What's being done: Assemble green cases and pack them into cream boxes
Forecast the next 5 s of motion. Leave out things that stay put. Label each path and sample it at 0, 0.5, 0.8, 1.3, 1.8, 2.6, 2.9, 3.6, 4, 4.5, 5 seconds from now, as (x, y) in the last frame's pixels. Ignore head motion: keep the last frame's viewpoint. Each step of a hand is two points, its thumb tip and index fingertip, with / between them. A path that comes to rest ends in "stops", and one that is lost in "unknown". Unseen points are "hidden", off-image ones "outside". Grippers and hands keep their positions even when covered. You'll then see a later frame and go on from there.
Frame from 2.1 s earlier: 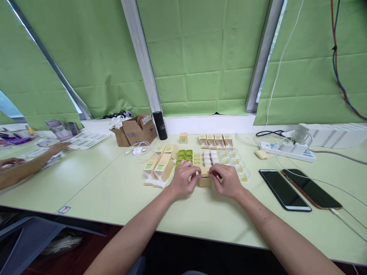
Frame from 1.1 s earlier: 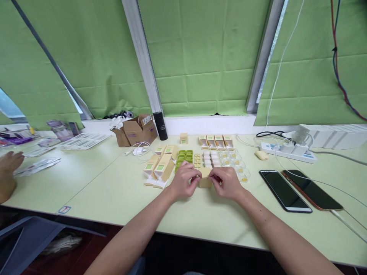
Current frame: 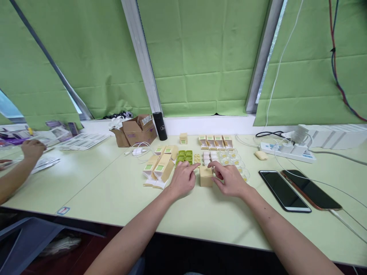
cream box with green label: (206, 177) (206, 177) (206, 177) (206, 177) (198, 153) (184, 144) (184, 144) hidden hidden hidden (183, 141)
left hand: (192, 172)/(200, 166) (191, 172)/(195, 177) (189, 168)/(193, 169) (209, 183)/(213, 167) (193, 155)/(202, 144) (183, 146)/(186, 140) (181, 146)/(185, 137) (183, 152)/(185, 144) (184, 151)/(185, 143) (183, 144)/(186, 138) (186, 167)/(187, 168)
right hand: (216, 179)/(209, 170) (217, 170)/(213, 163) (221, 168)/(218, 164) (219, 167)/(218, 164) (218, 168)/(216, 164) (215, 170)/(213, 165) (215, 170)/(212, 165) (212, 172)/(210, 166) (213, 172)/(210, 168) (210, 175)/(209, 174) (208, 179)/(206, 179)

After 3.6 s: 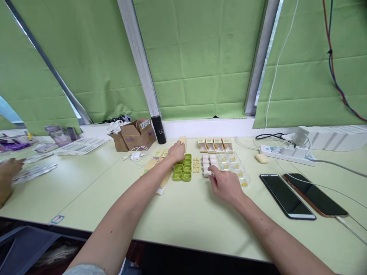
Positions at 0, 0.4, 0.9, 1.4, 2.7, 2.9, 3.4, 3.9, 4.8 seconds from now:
green plastic case: (186, 177) (186, 177) (186, 177) (187, 177) (200, 177) (202, 176) (202, 173) (204, 170) (203, 170)
left hand: (182, 155)/(184, 148) (183, 155)/(184, 146) (182, 148)/(185, 142) (185, 171)/(186, 173) (195, 182)/(194, 185) (197, 181)/(198, 182) (192, 165)/(194, 160) (194, 175)/(199, 163) (201, 170)/(198, 169)
right hand: (212, 176)/(209, 171) (212, 177)/(210, 172) (209, 180)/(208, 179) (207, 184)/(206, 184) (204, 183)/(202, 172) (205, 181)/(203, 172) (206, 179)/(205, 169) (208, 177)/(206, 165) (206, 177)/(205, 163)

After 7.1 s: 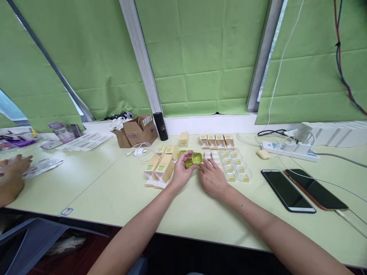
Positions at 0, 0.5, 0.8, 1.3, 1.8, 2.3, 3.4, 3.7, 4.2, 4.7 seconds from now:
green plastic case: (197, 158) (197, 157) (197, 158) (201, 161) (204, 164) (204, 164) (205, 168) stops
small yellow plastic piece: hidden hidden hidden (211, 160) (216, 162) (213, 162) (207, 166) (207, 166) hidden hidden
left hand: (198, 165)/(193, 153) (198, 164)/(193, 153) (198, 163)/(193, 153) (201, 168)/(199, 156) (203, 171)/(202, 159) (204, 171)/(202, 159) (205, 173)/(205, 162) stops
right hand: (203, 177)/(200, 173) (205, 174)/(201, 175) (203, 179)/(199, 182) (212, 161)/(211, 160) (218, 156)/(216, 164) (212, 164)/(213, 161) (213, 168)/(205, 165) (210, 168)/(206, 167) stops

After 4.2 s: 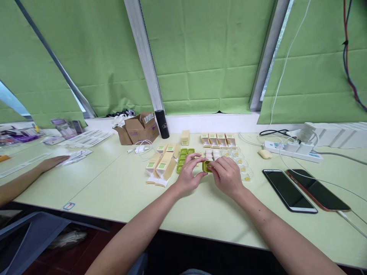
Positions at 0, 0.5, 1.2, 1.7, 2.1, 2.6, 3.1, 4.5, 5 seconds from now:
left hand: (206, 172)/(207, 161) (207, 172)/(207, 161) (206, 172)/(208, 161) (206, 169)/(206, 157) (202, 164)/(204, 161) (205, 164)/(204, 165) (207, 165)/(203, 166) (206, 164)/(202, 165) (199, 159)/(197, 158)
right hand: (212, 165)/(209, 167) (212, 166)/(209, 167) (211, 166)/(208, 168) (211, 169)/(205, 156) (213, 167)/(210, 156) (211, 169)/(207, 159) (211, 170)/(207, 160) (211, 169)/(208, 159) (212, 168)/(209, 157)

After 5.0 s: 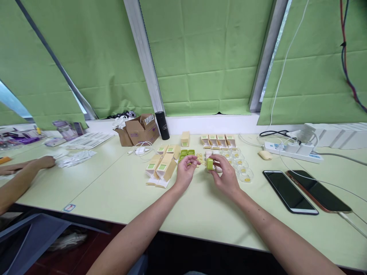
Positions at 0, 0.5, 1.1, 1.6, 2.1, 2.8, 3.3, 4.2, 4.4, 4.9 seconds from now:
green plastic case: (209, 164) (208, 165) (205, 165) (205, 164) (205, 164) (206, 161) (208, 164) (199, 160) stops
left hand: (199, 161)/(197, 159) (204, 170)/(203, 157) (205, 170)/(205, 159) (204, 169)/(205, 159) (205, 169)/(204, 158) (202, 167)/(203, 157) (205, 170)/(205, 157) (203, 165)/(197, 156) stops
right hand: (212, 169)/(209, 159) (211, 170)/(208, 159) (210, 171)/(203, 165) (210, 170)/(202, 165) (210, 170)/(202, 165) (210, 168)/(206, 163) (213, 160)/(210, 166) (214, 168)/(211, 164) (219, 169)/(214, 163) (223, 168)/(219, 167)

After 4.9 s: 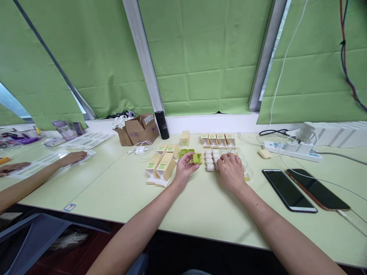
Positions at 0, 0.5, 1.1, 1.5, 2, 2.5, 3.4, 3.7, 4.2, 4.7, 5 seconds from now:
green plastic case: (197, 158) (195, 157) (196, 158) (196, 159) (197, 160) (197, 160) (203, 164) (203, 165) (205, 165) (205, 163) (206, 162)
white plastic insert: (217, 167) (216, 158) (214, 159) (213, 163) (211, 164) (209, 161) (208, 164) (208, 164) (209, 164) (210, 162) (210, 161)
left hand: (201, 166)/(195, 154) (199, 164)/(193, 153) (200, 165)/(194, 153) (201, 166)/(195, 154) (201, 167)/(195, 155) (201, 167)/(196, 155) (206, 171)/(205, 159) (206, 172)/(205, 160) (206, 172)/(205, 160) (206, 171)/(207, 153) (207, 170)/(207, 154)
right hand: (223, 167)/(219, 166) (218, 158)/(218, 155) (218, 159)/(213, 158) (214, 165)/(213, 158) (208, 166)/(208, 160) (210, 165)/(209, 157) (207, 166)/(204, 163) (207, 165)/(205, 164) (208, 164)/(205, 164) (208, 163)/(207, 158) (209, 162)/(208, 161)

